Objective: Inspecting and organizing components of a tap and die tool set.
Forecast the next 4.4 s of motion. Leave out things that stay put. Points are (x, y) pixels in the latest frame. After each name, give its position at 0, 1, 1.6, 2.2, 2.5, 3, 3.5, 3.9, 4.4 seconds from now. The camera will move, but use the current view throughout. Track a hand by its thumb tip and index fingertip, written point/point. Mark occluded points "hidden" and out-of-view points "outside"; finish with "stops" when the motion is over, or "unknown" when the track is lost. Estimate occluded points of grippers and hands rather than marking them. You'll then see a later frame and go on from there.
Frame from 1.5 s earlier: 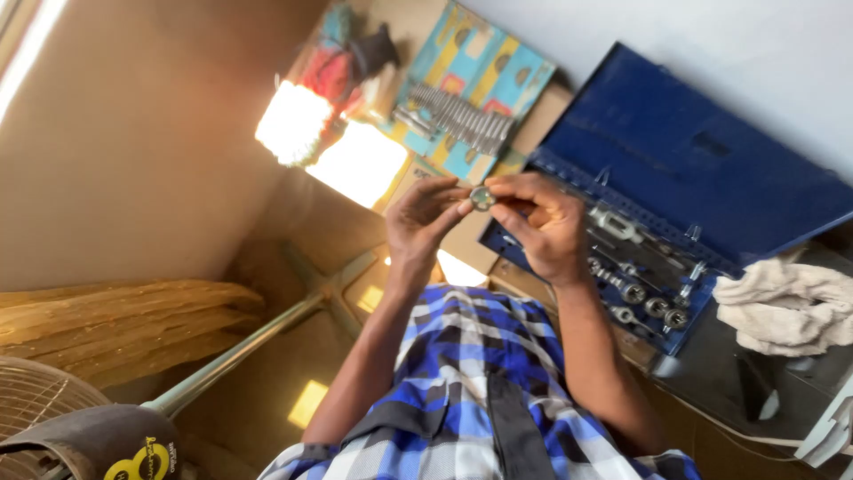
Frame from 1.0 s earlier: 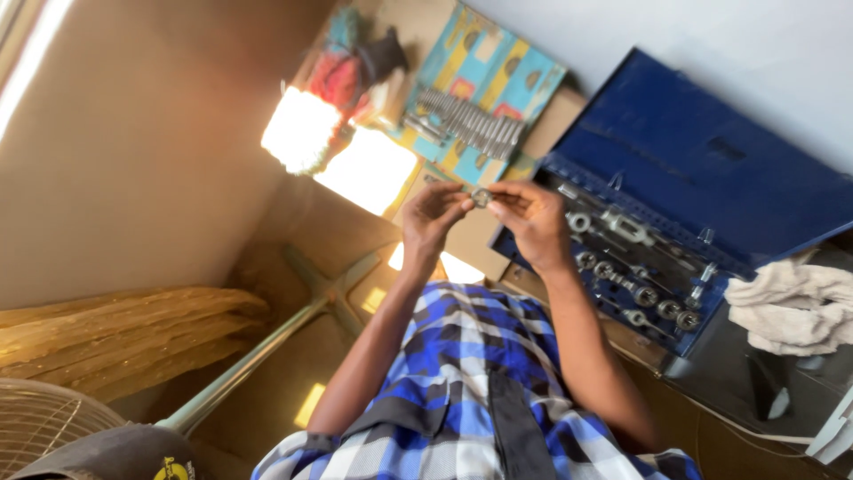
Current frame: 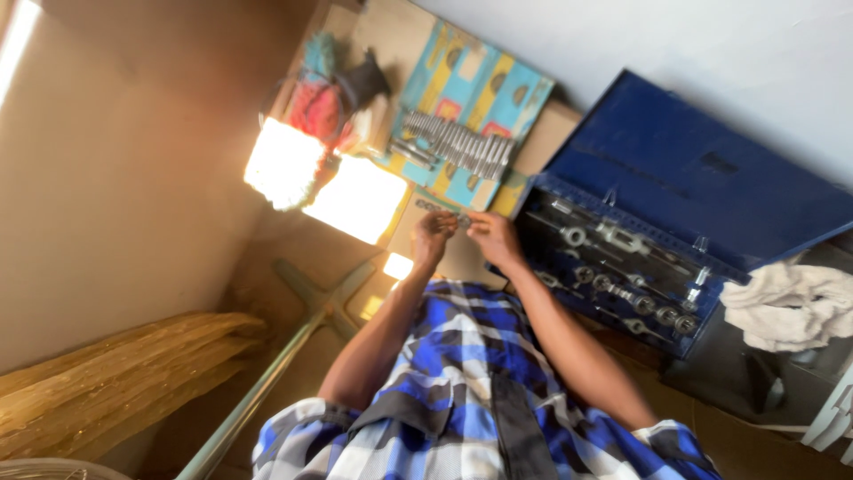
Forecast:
left hand: (454, 229)/(450, 213) (452, 234)/(451, 219) (451, 231)/(447, 222) (458, 222)/(454, 212) (472, 207)/(472, 197) (520, 196)/(525, 181) (590, 238)/(593, 226) (624, 264)/(622, 252) (621, 272)/(612, 260)
right hand: (468, 234)/(471, 213) (463, 240)/(471, 219) (463, 241)/(473, 218) (468, 231)/(473, 208) (491, 224)/(494, 199) (563, 240)/(566, 207) (620, 269)/(625, 243) (655, 285)/(656, 264) (651, 278)/(634, 266)

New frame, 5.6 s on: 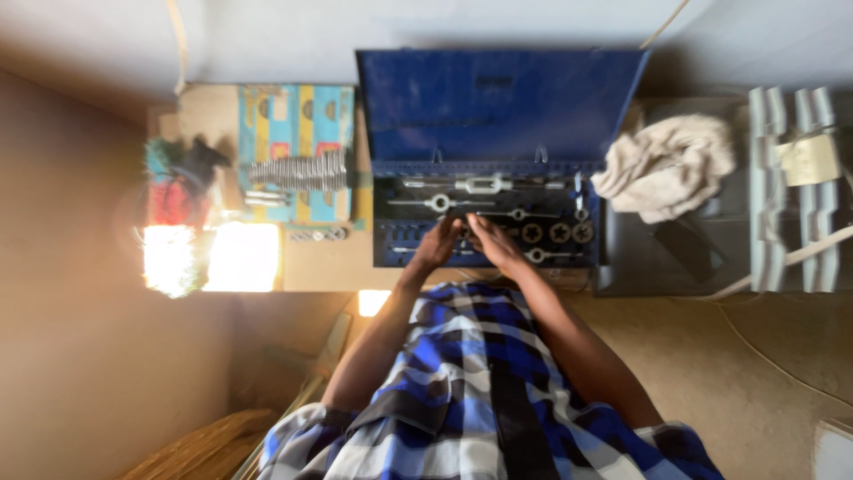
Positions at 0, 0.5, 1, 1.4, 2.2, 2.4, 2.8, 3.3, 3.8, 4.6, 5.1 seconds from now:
large round threading die: (464, 229) (465, 228) (464, 216) (461, 212) (461, 196) (457, 195) (446, 195) (404, 198) (360, 205) (295, 216) (317, 220)
left hand: (463, 220)/(461, 216) (456, 225)/(460, 213) (458, 225)/(452, 207) (460, 218)/(447, 203) (451, 198)/(442, 186) (443, 195)/(435, 183) (430, 197)/(421, 182) (389, 203)/(380, 188) (348, 210)/(339, 200) (283, 222)/(281, 216) (308, 230)/(304, 222)
right hand: (470, 215)/(469, 215) (477, 219)/(472, 215) (475, 227)/(471, 203) (469, 225)/(461, 200) (475, 202)/(473, 182) (471, 198)/(469, 178) (459, 197)/(456, 178) (417, 200)/(412, 183) (369, 208)/(367, 191) (301, 219)/(302, 201) (325, 223)/(324, 207)

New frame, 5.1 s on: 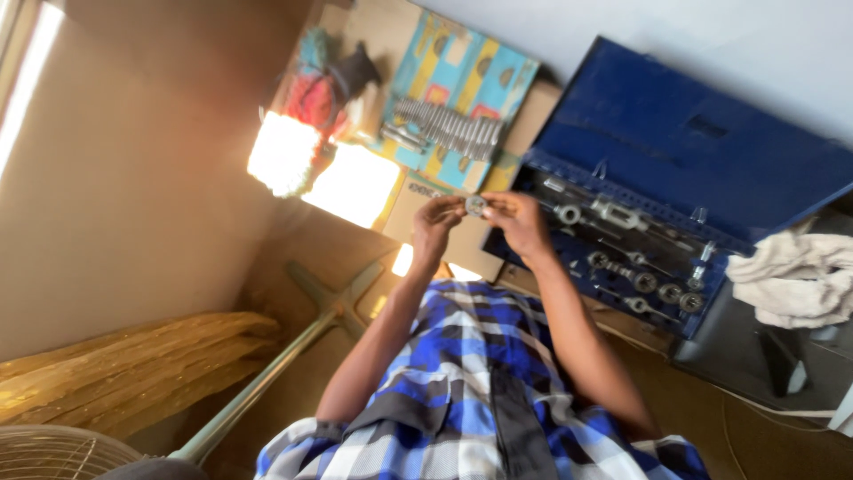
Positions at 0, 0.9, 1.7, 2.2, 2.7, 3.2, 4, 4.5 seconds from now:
left hand: (465, 213)/(458, 200) (467, 230)/(463, 217) (467, 234)/(460, 217) (458, 221)/(454, 210) (449, 182)/(452, 176) (491, 179)/(497, 174) (599, 213)/(598, 208) (630, 252)/(620, 246)
right hand: (481, 212)/(483, 194) (471, 233)/(471, 215) (467, 231)/(471, 221) (476, 231)/(474, 209) (502, 201)/(503, 184) (549, 212)/(544, 195) (660, 256)/(658, 239) (677, 277)/(676, 259)

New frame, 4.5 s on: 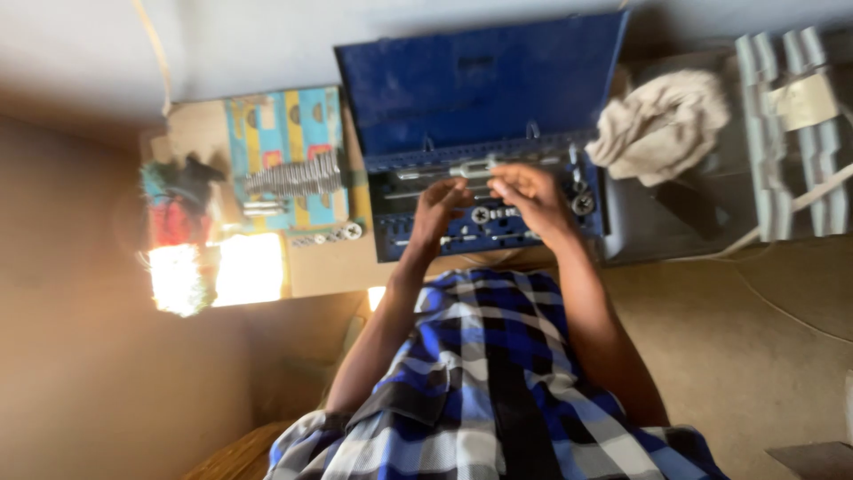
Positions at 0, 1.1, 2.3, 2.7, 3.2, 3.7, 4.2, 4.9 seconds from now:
large round threading die: (481, 215) (481, 215) (492, 218) (494, 216) (494, 212) (501, 207) (522, 197) (544, 200)
left hand: (462, 184)/(462, 182) (489, 208)/(479, 203) (490, 231)/(482, 206) (487, 228)/(475, 204) (489, 218)/(477, 209) (495, 211)/(480, 204) (510, 205)/(495, 192) (531, 209)/(520, 191)
right hand: (492, 182)/(490, 168) (504, 220)/(495, 205) (502, 225)/(491, 204) (509, 220)/(496, 207) (509, 217)/(497, 203) (509, 212)/(502, 192) (539, 205)/(530, 181) (564, 202)/(555, 181)

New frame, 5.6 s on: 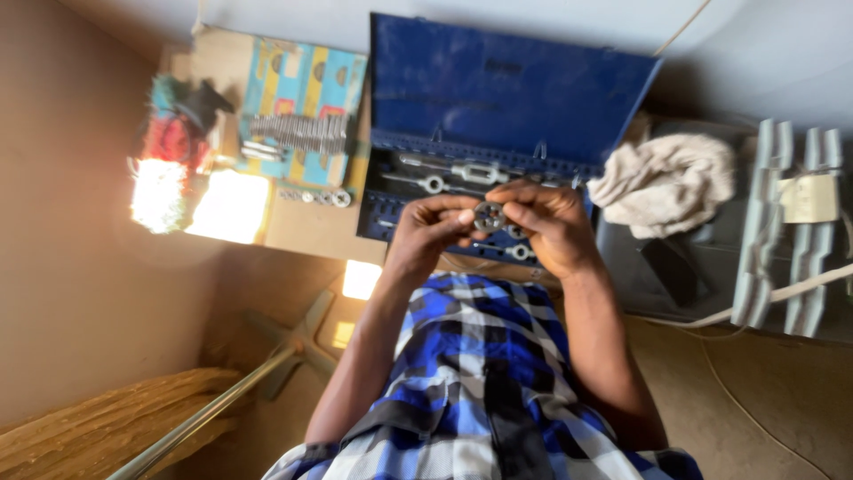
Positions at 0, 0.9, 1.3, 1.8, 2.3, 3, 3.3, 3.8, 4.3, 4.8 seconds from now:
large round threading die: (488, 216) (458, 203) (427, 189) (340, 164) (266, 161) (291, 194) (302, 203) stops
left hand: (469, 216)/(474, 204) (441, 208)/(440, 197) (410, 192)/(410, 182) (325, 170)/(327, 165) (256, 165)/(261, 164) (287, 204)/(286, 193) (296, 213)/(297, 202) (305, 219)/(309, 206) stops
right hand: (508, 212)/(502, 202) (477, 205)/(474, 188) (444, 193)/(443, 176) (357, 165)/(356, 151) (278, 163)/(279, 149) (297, 201)/(297, 184) (305, 209)/(309, 194) (301, 214)/(312, 199) stops

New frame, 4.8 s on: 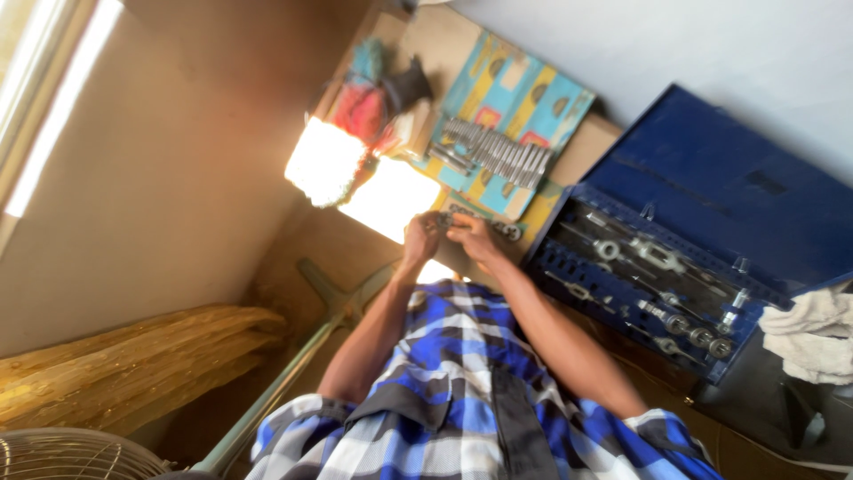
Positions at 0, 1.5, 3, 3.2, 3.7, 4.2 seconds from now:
large round threading die: (445, 221) hidden (498, 251) stops
left hand: (437, 226)/(444, 214) (475, 184)/(482, 170) (689, 307)/(685, 293) (697, 315)/(690, 302) (716, 341)/(709, 326) (652, 321)/(665, 316)
right hand: (442, 233)/(452, 215) (531, 221)/(527, 197) (742, 342)/(745, 319) (746, 349)/(749, 326) (730, 352)/(736, 332) (676, 346)/(684, 325)

